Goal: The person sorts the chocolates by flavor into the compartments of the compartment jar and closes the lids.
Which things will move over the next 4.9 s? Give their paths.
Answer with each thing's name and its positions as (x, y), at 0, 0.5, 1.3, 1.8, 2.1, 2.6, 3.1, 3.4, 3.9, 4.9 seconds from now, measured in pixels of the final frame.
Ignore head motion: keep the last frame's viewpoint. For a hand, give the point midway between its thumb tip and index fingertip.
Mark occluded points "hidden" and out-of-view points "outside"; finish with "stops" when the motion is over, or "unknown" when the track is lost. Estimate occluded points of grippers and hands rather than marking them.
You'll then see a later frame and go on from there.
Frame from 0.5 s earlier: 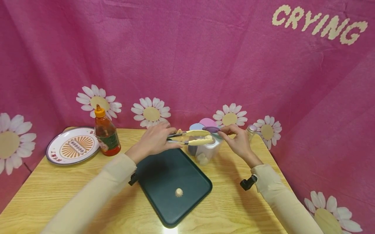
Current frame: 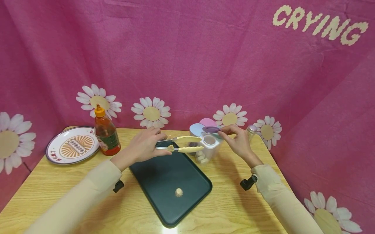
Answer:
metal tongs with yellow tips: (166, 144) (149, 166) (142, 187) (143, 189) (143, 188) (151, 171) (164, 151) (172, 144) (178, 139) (154, 145)
white chocolate ball: (179, 192) (179, 192) (179, 192) (179, 192) (179, 191) (188, 173) (200, 149) (207, 140) (210, 136) hidden
left hand: (172, 145) (157, 166) (152, 186) (153, 188) (153, 188) (159, 172) (172, 152) (179, 145) (184, 140) (161, 147)

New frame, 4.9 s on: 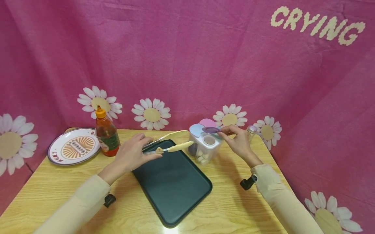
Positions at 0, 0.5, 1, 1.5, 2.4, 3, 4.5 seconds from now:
metal tongs with yellow tips: (154, 146) (131, 155) (110, 170) (93, 181) (89, 184) (92, 183) (92, 183)
left hand: (161, 147) (139, 155) (119, 171) (100, 181) (96, 184) (122, 163) (209, 130)

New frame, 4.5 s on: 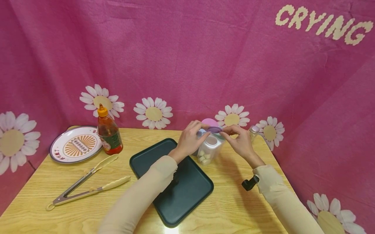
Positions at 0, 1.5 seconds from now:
purple jar lid flap: (214, 130) (211, 137)
left hand: (211, 130) (210, 143)
right hand: (222, 132) (217, 142)

